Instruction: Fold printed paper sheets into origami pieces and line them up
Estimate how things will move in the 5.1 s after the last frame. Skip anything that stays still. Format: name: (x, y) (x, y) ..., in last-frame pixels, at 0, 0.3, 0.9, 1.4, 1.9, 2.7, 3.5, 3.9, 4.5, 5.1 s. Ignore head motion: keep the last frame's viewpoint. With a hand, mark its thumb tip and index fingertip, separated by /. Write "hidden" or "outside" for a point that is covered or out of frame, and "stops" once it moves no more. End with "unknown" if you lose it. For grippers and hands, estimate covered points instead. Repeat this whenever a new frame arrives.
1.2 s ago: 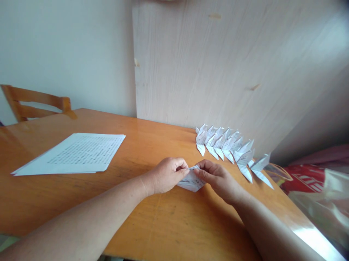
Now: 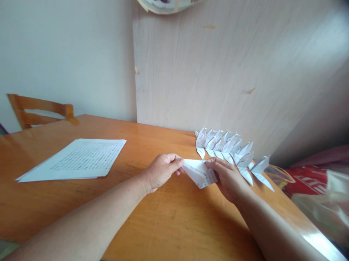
folded printed origami paper: (200, 173) (199, 171) (194, 167) (191, 178) (190, 181) (190, 187) (186, 180) (186, 186) stops
left hand: (187, 160)/(186, 168) (185, 159)/(184, 165) (186, 158)/(188, 161) (190, 168)/(191, 171) (190, 171)/(188, 175) (188, 161)/(187, 166) (182, 156)/(180, 161) (187, 163)/(183, 162) (187, 183)/(183, 156) (181, 177)/(185, 161)
right hand: (207, 162)/(211, 168) (208, 161)/(210, 167) (205, 164)/(205, 171) (196, 172)/(198, 178) (191, 182)/(190, 186) (190, 191)/(189, 193) (195, 175)/(193, 177) (188, 191)/(187, 169) (190, 191)/(185, 172) (200, 182)/(188, 169)

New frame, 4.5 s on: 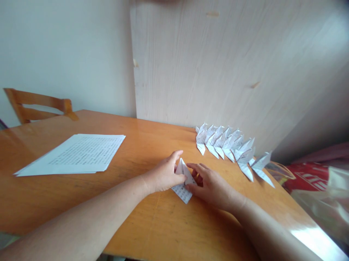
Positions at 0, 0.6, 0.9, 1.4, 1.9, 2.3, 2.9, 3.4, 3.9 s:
folded printed origami paper: (183, 183) (185, 182) (184, 183) (184, 183) (187, 173) (185, 173) (185, 181) (188, 185) (187, 184)
left hand: (186, 179)/(183, 152) (180, 173)/(185, 157) (177, 173)/(183, 159) (180, 169)/(184, 163) (183, 166)/(178, 153) (182, 167)/(181, 153) (182, 171)/(181, 153) (181, 178)/(189, 186) (179, 187)/(188, 187)
right hand: (189, 186)/(185, 168) (199, 178)/(188, 165) (201, 177)/(190, 168) (201, 176)/(192, 168) (201, 169)/(199, 162) (200, 165)/(199, 162) (194, 176)/(195, 169) (197, 180)/(192, 182) (200, 192)/(189, 183)

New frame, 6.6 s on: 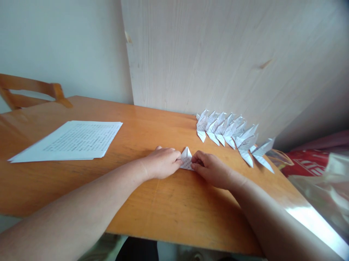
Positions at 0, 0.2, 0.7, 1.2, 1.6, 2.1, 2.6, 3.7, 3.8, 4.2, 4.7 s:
left hand: (184, 160)/(176, 167) (180, 158)/(175, 166) (189, 165)/(178, 165) (187, 163)/(178, 164) (186, 162)/(179, 163) (185, 163)/(187, 163) (186, 164)/(188, 162) (186, 165)/(188, 163) (186, 165)/(188, 163) (185, 163)/(185, 163) (179, 165)/(186, 163)
right hand: (195, 165)/(195, 167) (195, 166)/(195, 167) (195, 166)/(193, 167) (195, 166)/(194, 166) (195, 167)/(194, 164) (196, 167)/(194, 169) (187, 169)/(193, 168) (202, 173)/(201, 169) (202, 173)/(201, 169) (189, 170)/(190, 167) (179, 168)/(187, 168)

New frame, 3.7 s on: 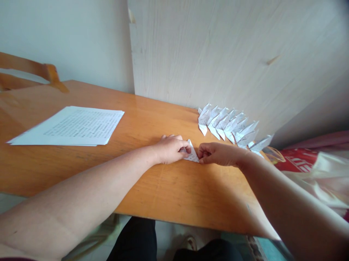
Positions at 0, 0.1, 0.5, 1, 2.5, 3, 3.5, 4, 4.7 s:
folded printed origami paper: (191, 154) (191, 154) (188, 151) (185, 150) (182, 150) (183, 149) (184, 149) (185, 150) (187, 152)
left hand: (188, 156)/(189, 154) (188, 156)/(189, 154) (187, 154)/(187, 154) (181, 156)/(187, 154) (176, 158)/(185, 159) (175, 158)/(184, 158) (175, 158)/(183, 158) (184, 160)/(186, 153) (185, 161)/(190, 156)
right hand: (203, 164)/(202, 160) (203, 164)/(202, 160) (191, 160)/(192, 158) (181, 159)/(189, 159) (182, 160)/(187, 159) (180, 159)/(184, 159) (178, 159)/(185, 158) (183, 162)/(189, 159) (188, 161)/(196, 159)

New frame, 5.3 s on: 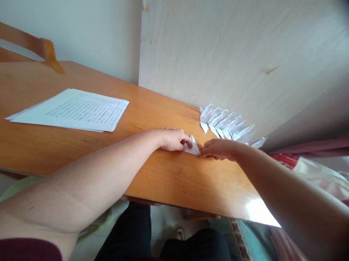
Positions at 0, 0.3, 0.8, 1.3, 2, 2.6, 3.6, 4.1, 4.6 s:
folded printed origami paper: (193, 148) (193, 147) (192, 146) (192, 146) (191, 146) (191, 146) (195, 140) (200, 140) (203, 146)
left hand: (185, 151)/(192, 149) (185, 150)/(190, 148) (180, 149)/(190, 148) (185, 151)/(191, 149) (187, 152)/(191, 148) (188, 150)/(191, 148) (192, 141)/(189, 144) (198, 134)/(196, 132) (202, 132)/(198, 140)
right hand: (199, 157)/(207, 155) (202, 158)/(207, 156) (204, 158)/(206, 156) (203, 156)/(203, 154) (200, 154)/(200, 155) (198, 155)/(198, 153) (205, 144)/(205, 145) (207, 139)/(202, 141) (207, 139)/(204, 143)

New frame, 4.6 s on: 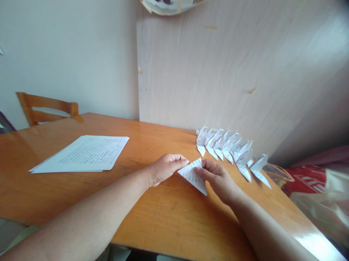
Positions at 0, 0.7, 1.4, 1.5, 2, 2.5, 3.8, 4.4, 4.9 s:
folded printed origami paper: (195, 175) (195, 175) (193, 168) (193, 169) (193, 170) (194, 173) (192, 169) (190, 157) (192, 158)
left hand: (190, 161)/(189, 169) (190, 167)/(191, 166) (185, 162)/(183, 150) (185, 163)/(183, 150) (185, 162)/(185, 154) (189, 166)/(189, 161) (186, 154)/(186, 156) (186, 159)/(187, 158) (182, 165)/(194, 158)
right hand: (197, 168)/(196, 171) (197, 167)/(196, 171) (198, 166)/(196, 170) (197, 166)/(196, 170) (197, 166)/(196, 171) (200, 164)/(195, 171) (198, 169)/(198, 153) (199, 167)/(197, 158) (205, 160)/(200, 160)

